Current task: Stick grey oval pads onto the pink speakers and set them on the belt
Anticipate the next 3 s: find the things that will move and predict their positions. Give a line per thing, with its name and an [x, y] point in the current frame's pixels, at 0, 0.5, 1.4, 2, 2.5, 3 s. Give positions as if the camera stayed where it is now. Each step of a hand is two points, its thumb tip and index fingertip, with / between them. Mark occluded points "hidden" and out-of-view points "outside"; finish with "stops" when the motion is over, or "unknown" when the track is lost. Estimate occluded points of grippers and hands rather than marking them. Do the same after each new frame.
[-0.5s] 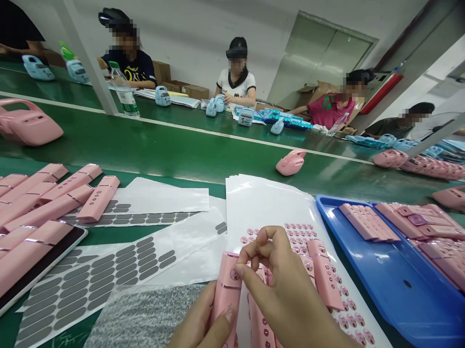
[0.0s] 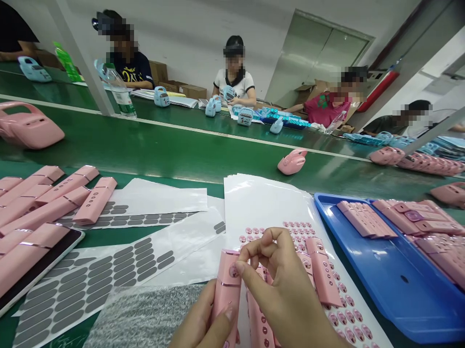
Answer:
pink toy microphone: hidden hidden [26, 259] [186, 292] [213, 295] [233, 298]
round pink sticker: [234, 271] [244, 273] [256, 276] stops
round pink sticker: hidden hidden hidden [229, 256] [217, 269] [240, 275]
right hand: [243, 261]/[258, 251] [260, 230]/[263, 225] [247, 228]/[251, 214] [231, 239]/[251, 230] [228, 255]/[242, 246] [257, 220]/[261, 209]

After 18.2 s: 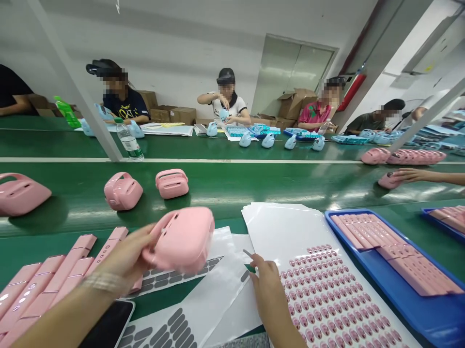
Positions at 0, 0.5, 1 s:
pink speaker with handle: [181, 239] [184, 285] [188, 334]
right hand: [257, 273]/[248, 261] [242, 264]/[244, 255] [238, 265]/[241, 258]

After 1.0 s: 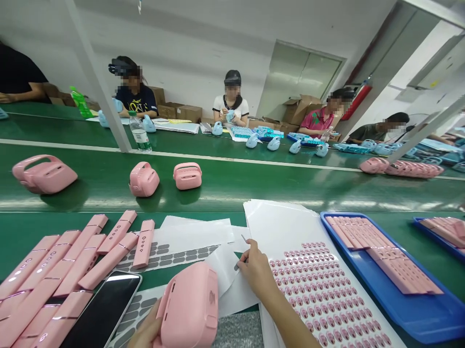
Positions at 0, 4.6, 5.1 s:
pink speaker with handle: [189, 306] hidden [162, 176]

